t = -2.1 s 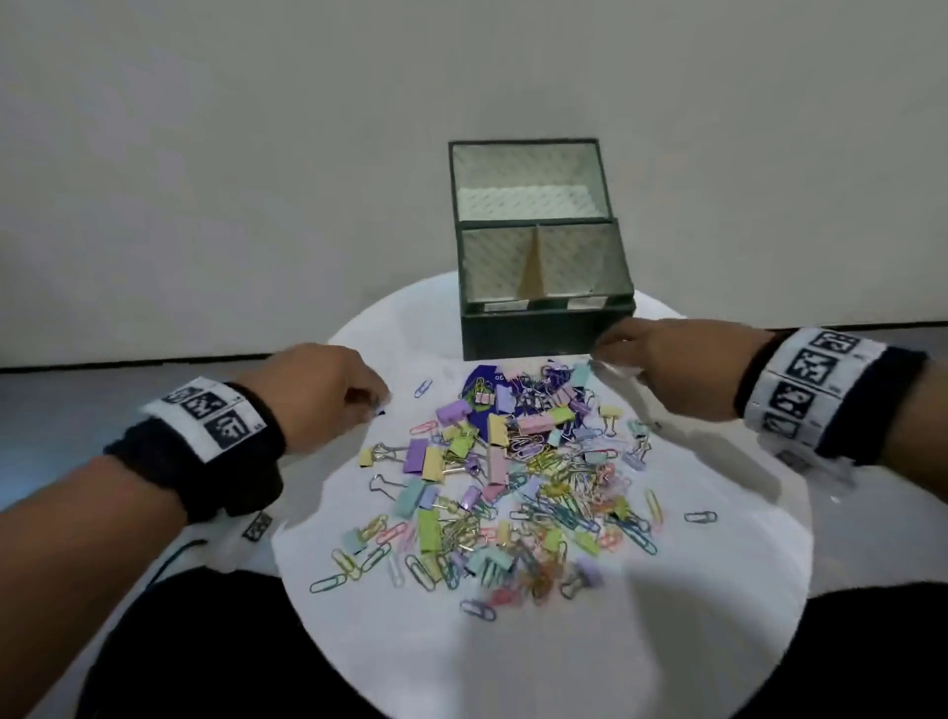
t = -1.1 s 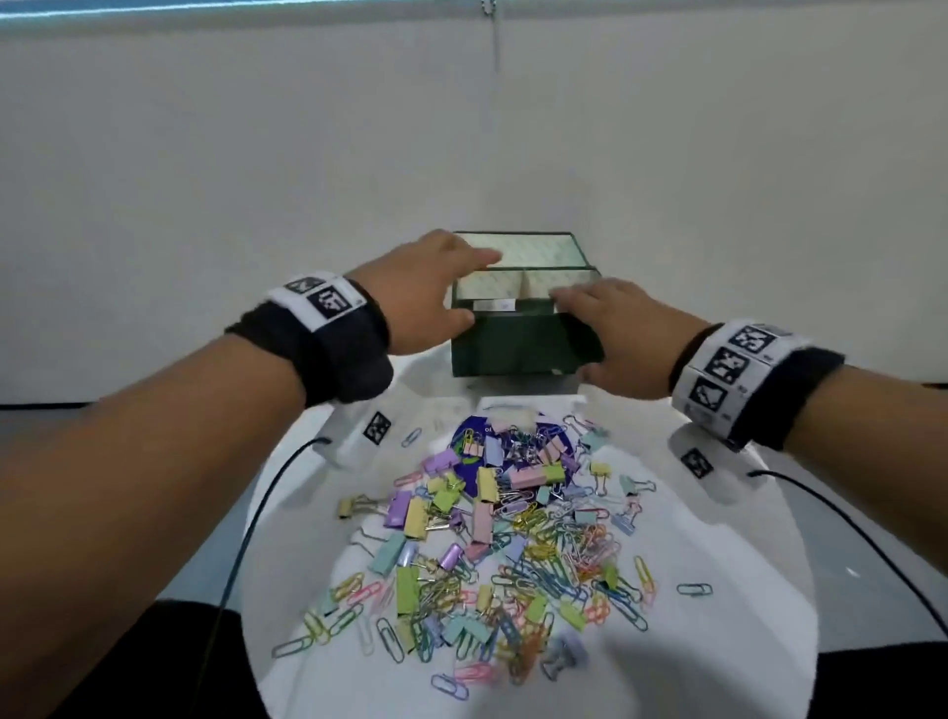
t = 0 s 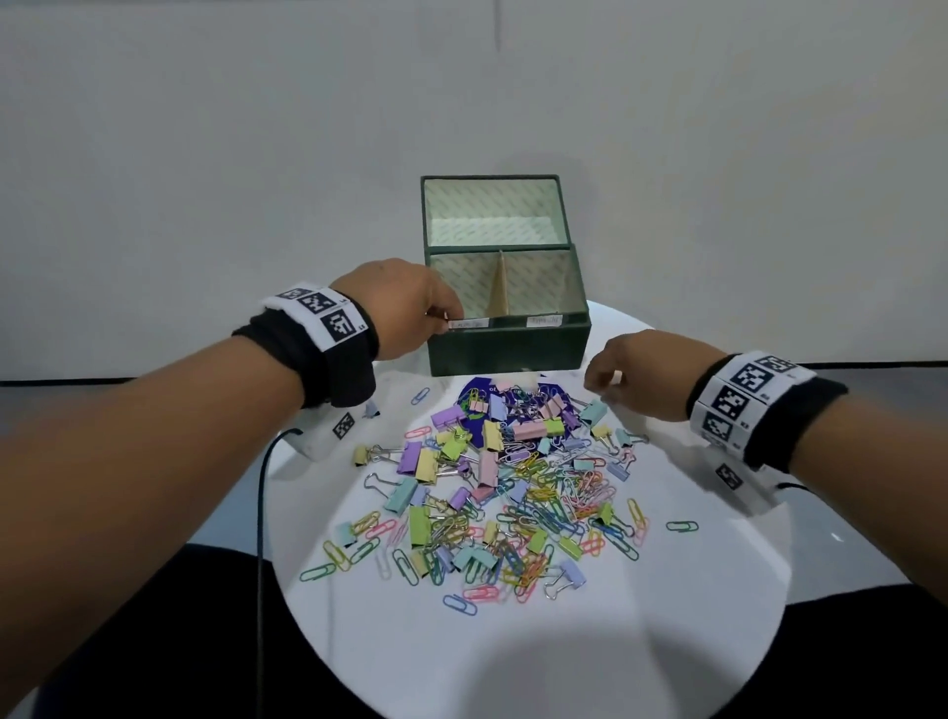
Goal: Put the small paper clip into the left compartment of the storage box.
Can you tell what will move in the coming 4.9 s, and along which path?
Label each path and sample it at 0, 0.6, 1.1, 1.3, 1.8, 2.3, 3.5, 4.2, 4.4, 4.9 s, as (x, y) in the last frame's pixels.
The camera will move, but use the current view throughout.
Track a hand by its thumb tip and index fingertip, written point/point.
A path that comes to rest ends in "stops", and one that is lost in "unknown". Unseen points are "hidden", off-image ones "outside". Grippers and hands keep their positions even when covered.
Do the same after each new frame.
green paper clip: (681, 526) (681, 526) (681, 526) (674, 534) (628, 362) hidden hidden hidden hidden hidden
small blue paper clip: (421, 396) (421, 396) (421, 396) hidden hidden hidden hidden (529, 283) hidden hidden
left hand: (446, 316)/(462, 313) (448, 326)/(454, 319) (442, 330)/(436, 333) (425, 389)/(412, 384) (413, 382)/(414, 388) (415, 391)/(446, 398) (402, 403)/(406, 408) (525, 285)/(521, 284) (520, 282)/(541, 258) (393, 421)/(412, 418)
right hand: (599, 386)/(588, 391) (636, 385)/(634, 388) (690, 535)/(689, 504) (705, 524)/(700, 523) (635, 372)/(612, 363) (588, 401)/(571, 412) (575, 287)/(560, 278) (579, 391)/(553, 396) (576, 393)/(523, 393) (560, 408)/(532, 395)

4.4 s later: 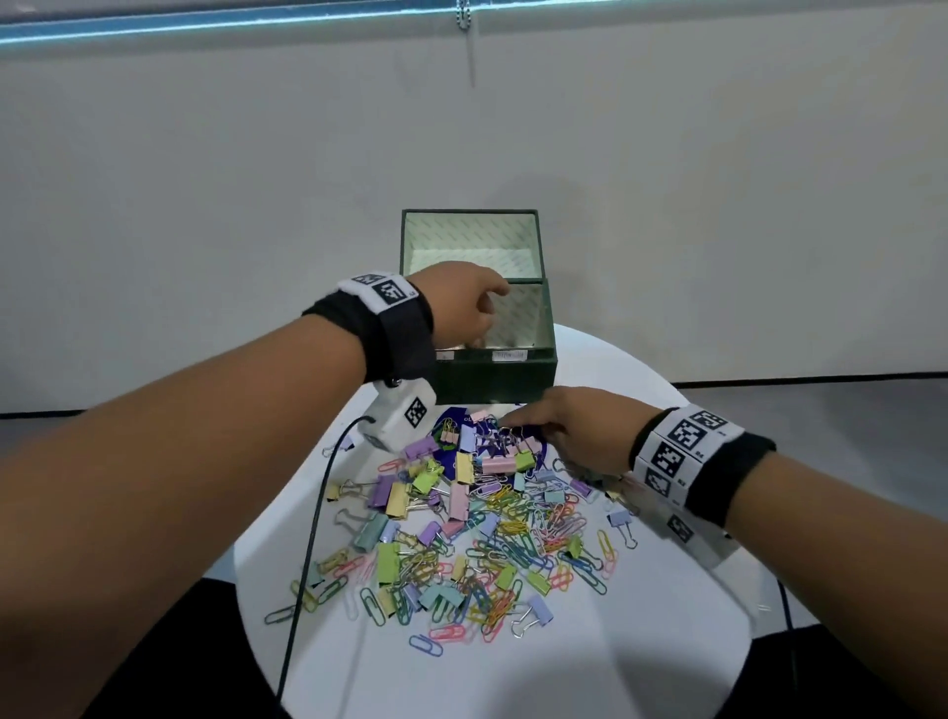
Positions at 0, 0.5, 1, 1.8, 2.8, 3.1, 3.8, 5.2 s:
yellow paper clip: (304, 596) (304, 596) (304, 596) (304, 596) hidden hidden (462, 323) hidden
left hand: (489, 313)/(510, 289) (364, 455)/(383, 451) (386, 602)/(398, 568) (323, 570)/(302, 549) (345, 593)/(336, 583) (373, 567)/(356, 567) (455, 334)/(448, 348) (341, 566)/(342, 575)
right hand: (548, 421)/(497, 422) (532, 437)/(505, 424) (550, 437)/(547, 438) (578, 554)/(628, 547) (577, 562)/(571, 549) (577, 550)/(590, 558) (519, 309)/(512, 301) (612, 509)/(601, 504)

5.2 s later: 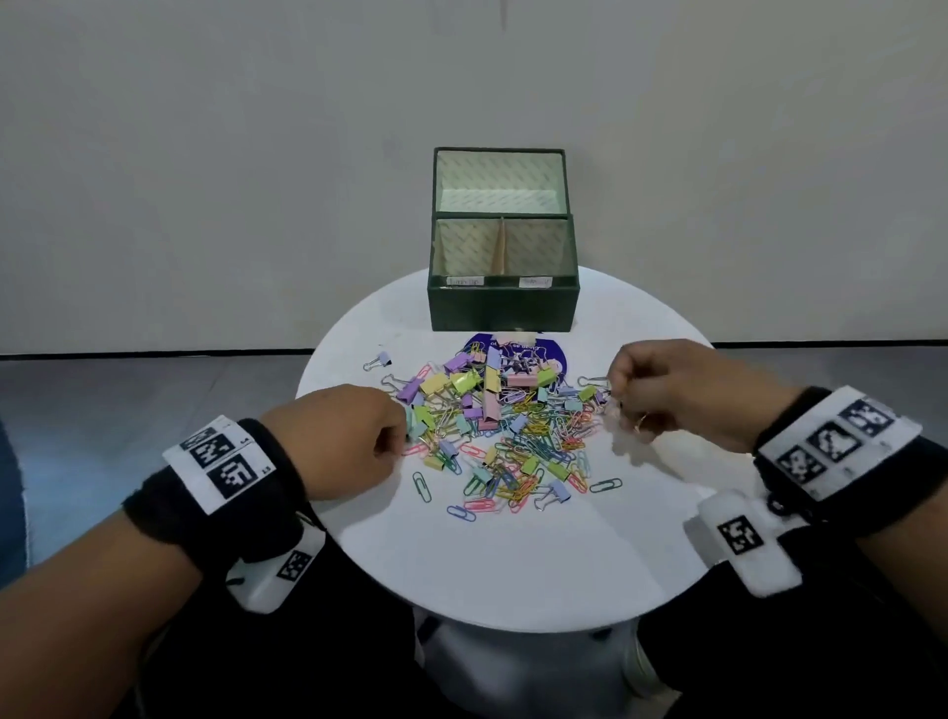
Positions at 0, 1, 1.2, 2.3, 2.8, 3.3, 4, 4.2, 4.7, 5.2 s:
left hand: (388, 450)/(389, 457) (379, 392)/(397, 400) (369, 370)/(387, 371) (413, 460)/(398, 453) (410, 447)/(411, 451) (512, 240)/(500, 253) (483, 401)/(495, 398) (458, 485)/(480, 475) (426, 488)/(454, 480) (430, 478)/(430, 486)
right hand: (628, 406)/(619, 400) (633, 401)/(610, 400) (598, 408)/(600, 414) (573, 436)/(580, 438) (549, 264)/(557, 271) (576, 209)/(552, 195) (627, 441)/(611, 445) (630, 448)/(632, 450) (634, 443)/(620, 452) (625, 412)/(608, 426)

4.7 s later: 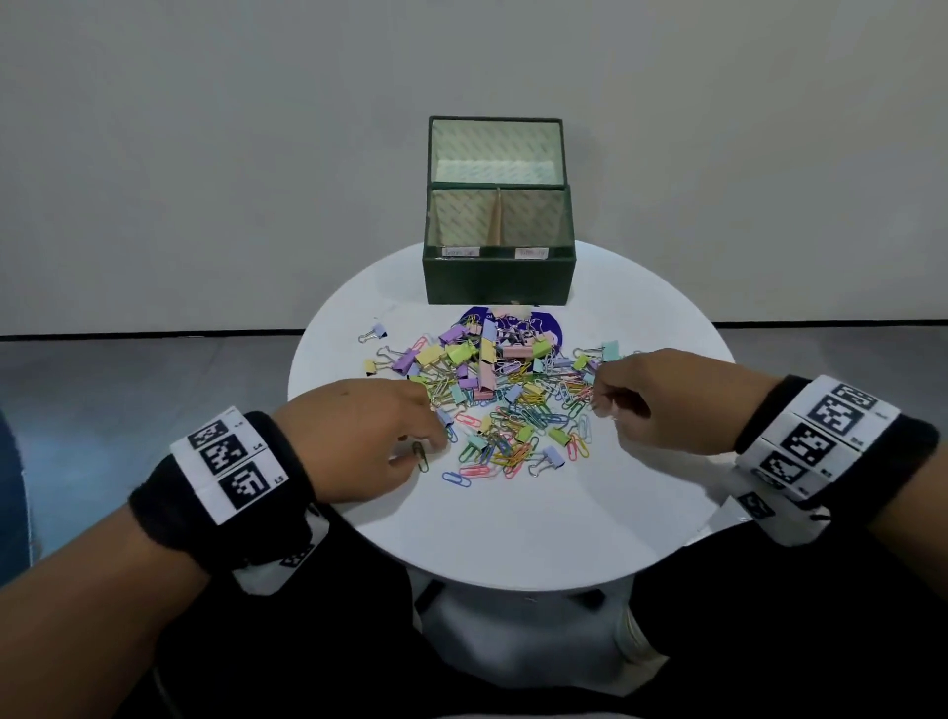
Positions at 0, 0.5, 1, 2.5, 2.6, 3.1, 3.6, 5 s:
white paper clip: hidden hidden hidden (552, 288) (544, 231) (576, 177) hidden hidden
left hand: (420, 455)/(448, 449) (424, 445)/(424, 454) (455, 475)/(459, 456) (444, 427)/(443, 432) (448, 386)/(441, 389) (507, 203)/(498, 211) (494, 234)/(519, 214) (426, 423)/(437, 438)
right hand: (627, 412)/(613, 421) (618, 381)/(602, 396) (601, 414)/(600, 418) (566, 305)/(578, 315) (554, 241)/(569, 256) (568, 190)/(545, 179) (614, 380)/(607, 388) (597, 416)/(617, 421)

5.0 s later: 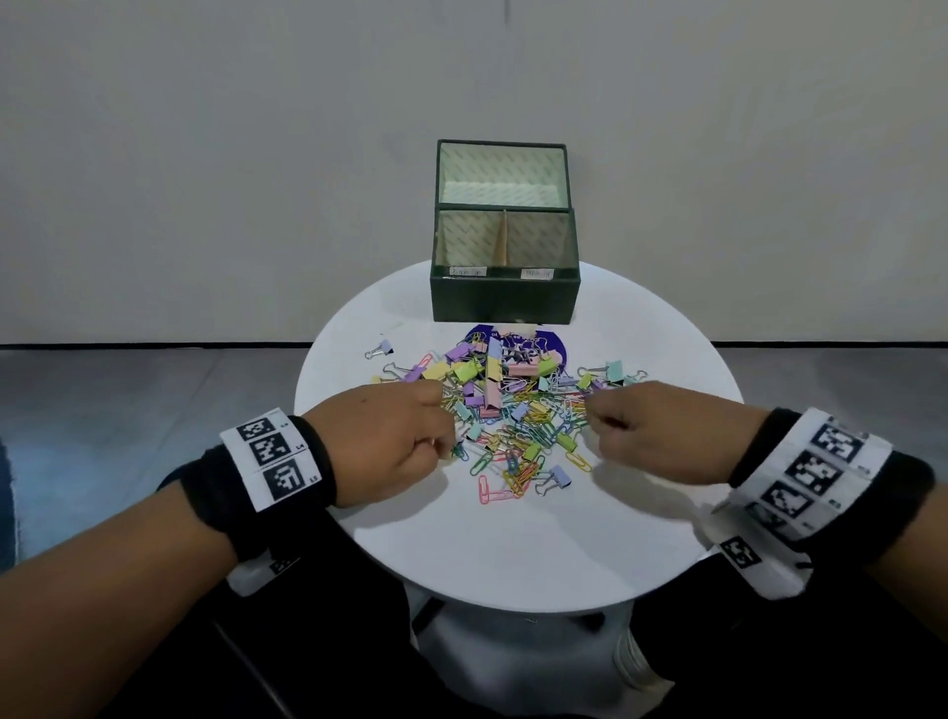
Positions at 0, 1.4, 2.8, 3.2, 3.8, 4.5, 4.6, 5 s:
left hand: (435, 442)/(444, 457) (470, 397)/(457, 404) (400, 406)/(454, 404) (424, 425)/(437, 422) (434, 420)/(452, 419) (473, 420)/(486, 411) (474, 421)/(478, 418) (457, 396)/(460, 400)
right hand: (603, 436)/(624, 442) (572, 360)/(608, 369) (524, 414)/(524, 401) (517, 400)/(536, 401) (530, 396)/(522, 402) (558, 439)/(549, 424) (564, 438)/(545, 431) (551, 262)/(547, 253)

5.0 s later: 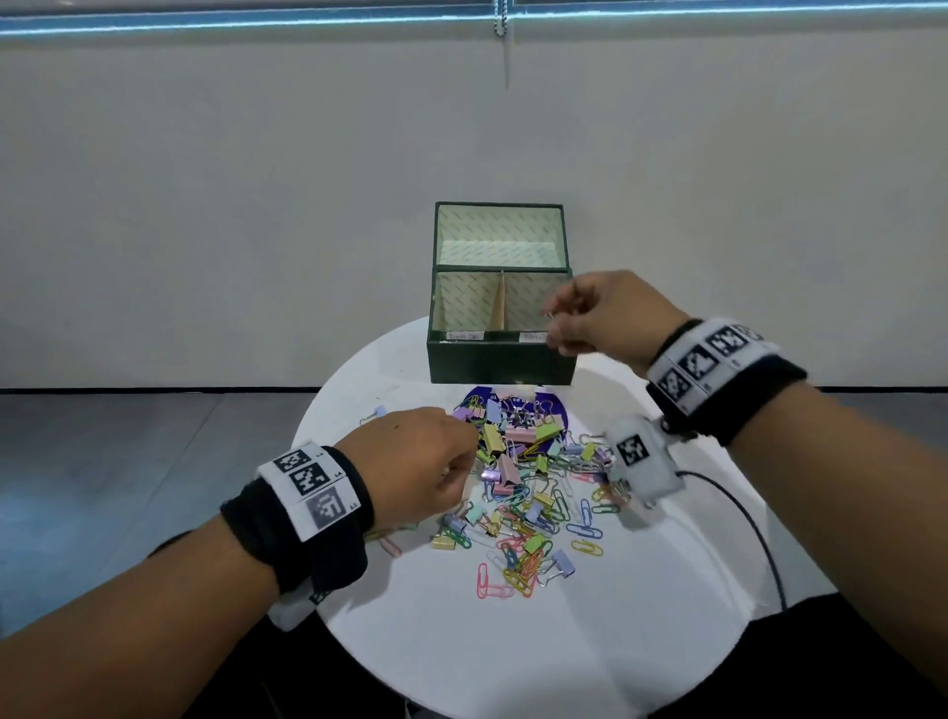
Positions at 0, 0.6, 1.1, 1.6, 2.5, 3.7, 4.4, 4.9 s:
left hand: (457, 469)/(460, 474) (496, 378)/(518, 387) (509, 298)/(526, 289) (588, 496)/(587, 499) (524, 430)/(547, 440) (507, 539)/(499, 550) (507, 318)/(504, 335) (546, 280)/(540, 285)
right hand: (553, 329)/(548, 320) (615, 465)/(600, 461) (606, 503)/(589, 487) (614, 449)/(613, 453) (625, 472)/(646, 476) (595, 506)/(593, 510) (561, 301)/(529, 282) (632, 421)/(610, 439)

